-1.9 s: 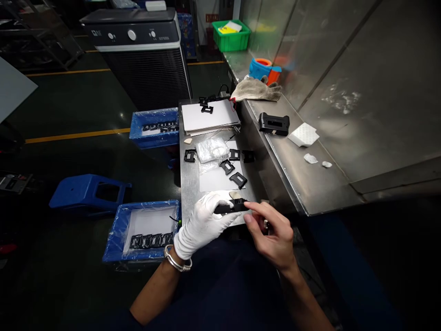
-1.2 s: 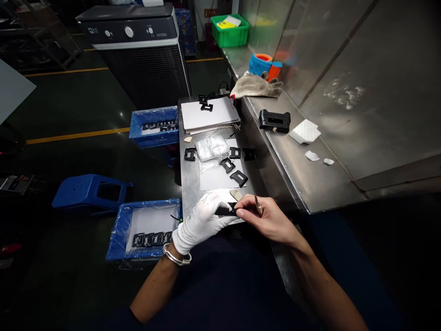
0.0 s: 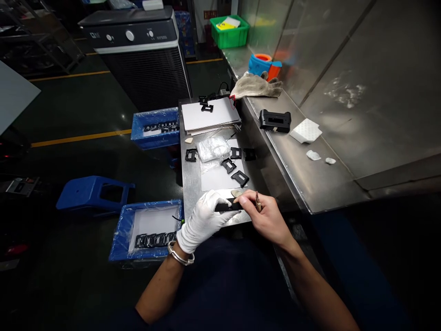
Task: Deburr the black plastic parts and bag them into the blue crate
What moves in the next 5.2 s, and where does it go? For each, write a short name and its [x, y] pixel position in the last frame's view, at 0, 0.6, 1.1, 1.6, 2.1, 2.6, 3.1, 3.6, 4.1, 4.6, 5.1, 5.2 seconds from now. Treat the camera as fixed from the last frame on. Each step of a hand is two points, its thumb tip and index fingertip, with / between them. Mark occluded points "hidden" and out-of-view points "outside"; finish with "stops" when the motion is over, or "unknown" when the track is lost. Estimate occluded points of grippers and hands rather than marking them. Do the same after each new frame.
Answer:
slim metal deburring knife: [258, 202] [262, 205] [259, 210] [251, 210] [248, 207] [247, 204] [252, 199] [257, 203] [255, 199] [245, 204] [257, 205] [258, 206]
left hand: [236, 211]/[230, 205] [239, 212]/[233, 206] [238, 213]/[233, 209] [234, 210]/[227, 209] [228, 203]/[225, 206] [228, 203]/[225, 204] [234, 206]/[228, 203] [238, 210]/[226, 205] [234, 208]/[225, 203] [227, 206]/[221, 205] [235, 211]/[222, 206] [236, 210]/[224, 204]
right hand: [239, 197]/[236, 207] [240, 199]/[237, 209] [238, 210]/[239, 212] [233, 208]/[238, 211] [228, 201]/[236, 205] [227, 200]/[232, 205] [230, 201]/[233, 205] [237, 199]/[231, 203] [232, 198]/[232, 204] [225, 203]/[230, 202] [235, 201]/[228, 200] [235, 200]/[228, 200]

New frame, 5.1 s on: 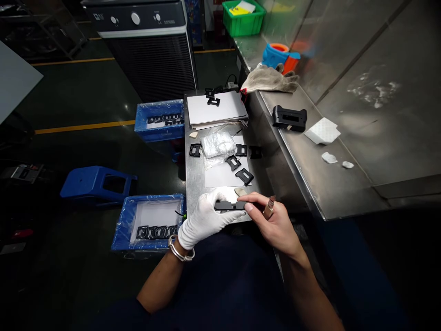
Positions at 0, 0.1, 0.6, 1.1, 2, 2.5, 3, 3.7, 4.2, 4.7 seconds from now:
black plastic part: [231, 205] [231, 205] [232, 205] [233, 204] [236, 212] [232, 217] [218, 221] [193, 202] [203, 200] [221, 185]
slim metal deburring knife: [269, 209] [270, 209] [272, 213] [271, 213] [260, 206] [247, 207] [230, 192] [226, 188] [232, 195] [232, 195]
beige sanding block: [270, 200] [270, 200] [270, 200] [270, 200] [270, 200] [270, 200] [270, 200] [270, 200] [263, 196] [249, 188]
left hand: [245, 213]/[230, 207] [245, 212]/[232, 205] [244, 213]/[229, 209] [245, 215]/[232, 205] [245, 219]/[228, 214] [242, 224]/[221, 219] [226, 225]/[205, 223] [199, 203]/[191, 211] [212, 198]/[205, 207] [224, 186]/[222, 182]
right hand: [245, 203]/[237, 201] [245, 202]/[237, 201] [248, 205]/[240, 203] [249, 208]/[239, 200] [255, 215]/[250, 206] [252, 220]/[250, 210] unknown

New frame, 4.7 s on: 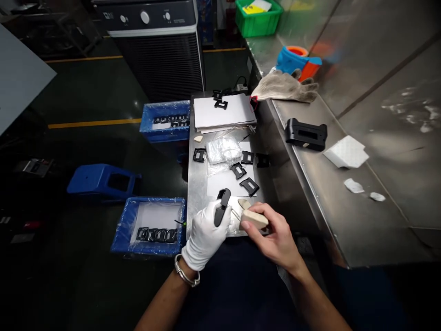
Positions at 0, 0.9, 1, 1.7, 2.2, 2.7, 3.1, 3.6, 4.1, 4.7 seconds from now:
black plastic part: [222, 207] [225, 215] [225, 214] [223, 217] [216, 216] [222, 219] [221, 218] stops
beige sanding block: [254, 219] [240, 227] [236, 231] [233, 232] [245, 227] [234, 228] [234, 226] [235, 220] [263, 211] [249, 219]
left hand: [225, 210]/[224, 203] [225, 220]/[233, 217] [224, 220]/[232, 217] [222, 222]/[229, 216] [223, 221]/[224, 221] [225, 225]/[227, 236] [223, 223]/[228, 231] [224, 222]/[228, 227] [231, 219]/[231, 222] [227, 219]/[231, 205]
right hand: [245, 221]/[247, 216] [235, 233]/[230, 229] [234, 234]/[230, 230] [229, 234]/[228, 232] [237, 230]/[235, 227] [228, 236]/[226, 234] [228, 236]/[226, 233] [228, 231]/[226, 230] [257, 213]/[254, 216] [239, 226]/[240, 220]

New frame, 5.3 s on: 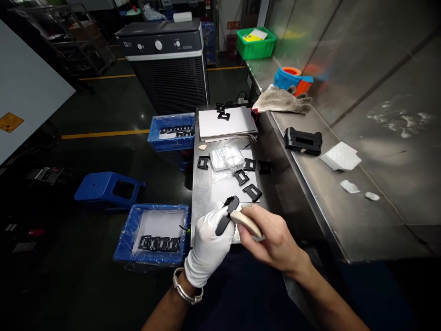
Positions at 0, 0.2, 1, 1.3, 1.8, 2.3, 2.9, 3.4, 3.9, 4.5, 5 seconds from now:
beige sanding block: [247, 223] [245, 230] [247, 215] [255, 204] [262, 200] [247, 226] [241, 238] [245, 223] [244, 218] [242, 226] [241, 224]
left hand: [232, 219]/[236, 217] [234, 222]/[238, 228] [235, 221]/[237, 230] [234, 219]/[234, 226] [236, 220]/[234, 222] [231, 221]/[232, 225] [230, 221]/[234, 224] [232, 219]/[234, 221] stops
right hand: [242, 227]/[240, 223] [237, 228]/[241, 232] [238, 221]/[241, 224] [245, 207]/[246, 209] [256, 206]/[252, 198] [236, 230]/[233, 223] [236, 229]/[234, 227] [235, 228]/[234, 226] stops

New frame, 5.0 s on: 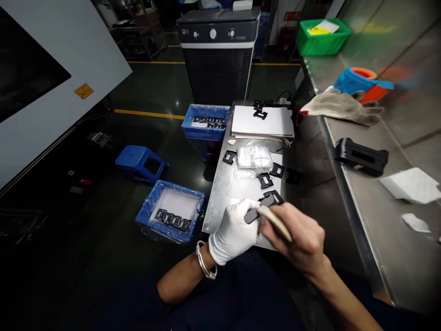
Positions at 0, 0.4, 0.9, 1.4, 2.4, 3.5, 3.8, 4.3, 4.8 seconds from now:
beige sanding block: [274, 222] [274, 218] [268, 235] [271, 229] [265, 230] [287, 233] [279, 234] [277, 226] [305, 239]
right hand: [263, 222]/[264, 221] [260, 222]/[262, 220] [263, 222]/[263, 220] [263, 221]/[263, 220] [260, 221]/[260, 219] [273, 227]/[277, 217] [266, 227]/[267, 218] [265, 222]/[264, 217] [288, 234]/[292, 227]

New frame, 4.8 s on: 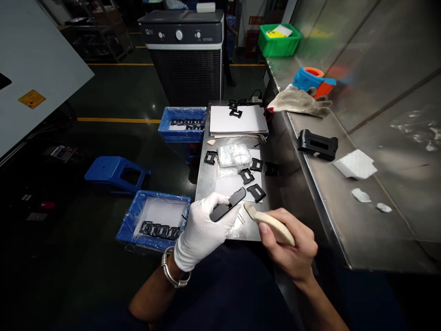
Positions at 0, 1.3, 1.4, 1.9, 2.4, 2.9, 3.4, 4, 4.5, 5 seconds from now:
black plastic part: [228, 204] [230, 206] [231, 213] [230, 215] [231, 214] [240, 207] [238, 212] [238, 209] [236, 210] [229, 209]
beige sanding block: [275, 227] [243, 210] [245, 205] [245, 205] [247, 200] [268, 216] [250, 220] [248, 216] [244, 226] [262, 224]
left hand: [237, 207]/[232, 207] [231, 209]/[236, 214] [233, 209]/[237, 214] [238, 211]/[236, 223] [233, 211]/[236, 213] [243, 212]/[241, 212] [243, 217]/[243, 221] [241, 218]/[245, 220] [240, 217]/[242, 222] [235, 211]/[231, 211]
right hand: [261, 225]/[263, 218] [237, 210]/[240, 215] [238, 210]/[242, 215] [242, 204]/[241, 212] [242, 205]/[243, 213] [256, 219]/[257, 218] [246, 217]/[245, 220] [244, 219]/[243, 221] [241, 223]/[241, 227] [256, 226]/[257, 229]

